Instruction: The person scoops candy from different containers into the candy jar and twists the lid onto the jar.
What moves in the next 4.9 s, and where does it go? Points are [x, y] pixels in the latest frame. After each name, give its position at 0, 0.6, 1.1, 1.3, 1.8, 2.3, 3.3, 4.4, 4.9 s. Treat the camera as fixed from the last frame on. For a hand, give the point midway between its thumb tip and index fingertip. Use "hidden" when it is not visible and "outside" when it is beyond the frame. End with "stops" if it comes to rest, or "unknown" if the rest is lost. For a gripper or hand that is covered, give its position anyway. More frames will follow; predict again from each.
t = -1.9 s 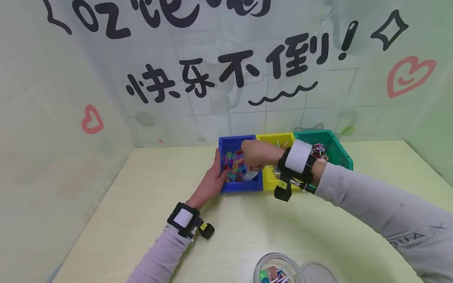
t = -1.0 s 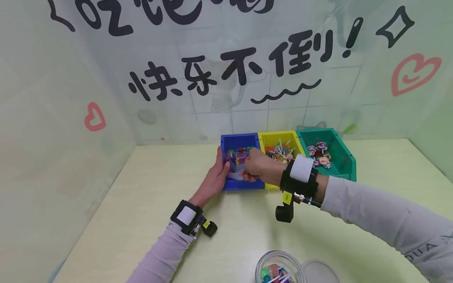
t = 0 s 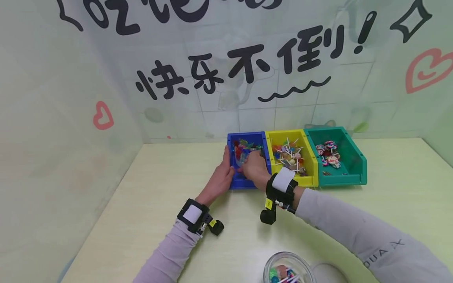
translucent plastic scoop: [243, 157] [240, 158] [241, 158] [241, 158] [242, 158] [245, 161] [257, 157] [303, 164] [324, 198]
scoopful of colorful candies: hidden hidden hidden [241, 158] [241, 157] [243, 159] [254, 154] [296, 159] [316, 194]
left hand: [227, 155] [227, 156] [227, 155] [227, 155] [227, 155] [228, 154] [222, 146] [240, 181] [262, 222]
right hand: [242, 160] [239, 163] [242, 162] [243, 161] [241, 163] [247, 166] [261, 161] [313, 168] [337, 199]

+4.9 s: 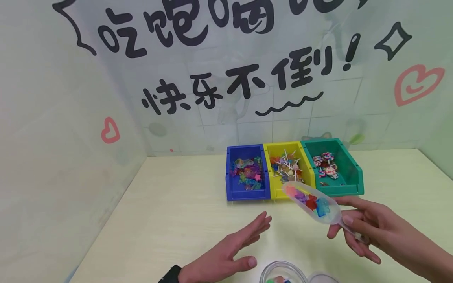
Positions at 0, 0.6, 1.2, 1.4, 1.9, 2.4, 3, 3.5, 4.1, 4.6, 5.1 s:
translucent plastic scoop: [316, 205] [320, 268] [324, 275] [324, 275] [326, 277] [324, 278] [319, 281] [316, 278] [325, 235] [336, 187] [345, 176]
scoopful of colorful candies: [309, 201] [313, 266] [316, 276] [317, 276] [319, 277] [318, 278] hidden hidden hidden hidden hidden
left hand: [257, 228] [274, 268] [277, 273] [277, 273] [275, 273] [276, 272] [276, 273] [276, 271] [263, 224] [234, 182] [227, 177]
right hand: [329, 206] [333, 247] [339, 254] [342, 252] [334, 254] [324, 258] [319, 267] [319, 278] [327, 223] [343, 184] [348, 178]

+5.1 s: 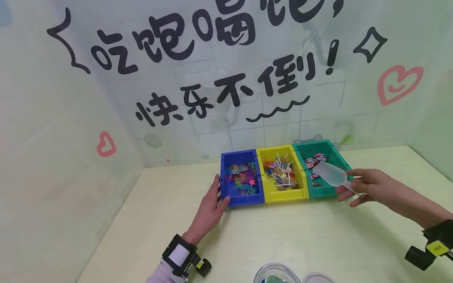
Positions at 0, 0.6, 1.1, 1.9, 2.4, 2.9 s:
left hand: [221, 183] [222, 177] [222, 176] [216, 178] [241, 209] [272, 263]
right hand: [337, 177] [332, 176] [331, 181] [347, 201] [321, 243] outside

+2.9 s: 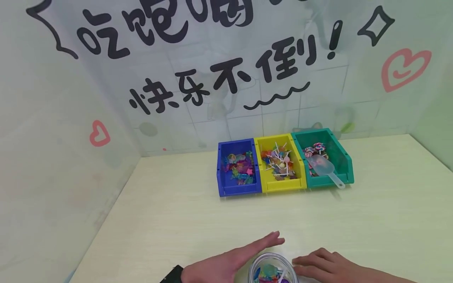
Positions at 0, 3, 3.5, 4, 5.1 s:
round white jar lid: [310, 278] [263, 272] [267, 269] [265, 270] [263, 272]
right hand: [296, 279] [254, 273] outside [252, 267] [250, 273]

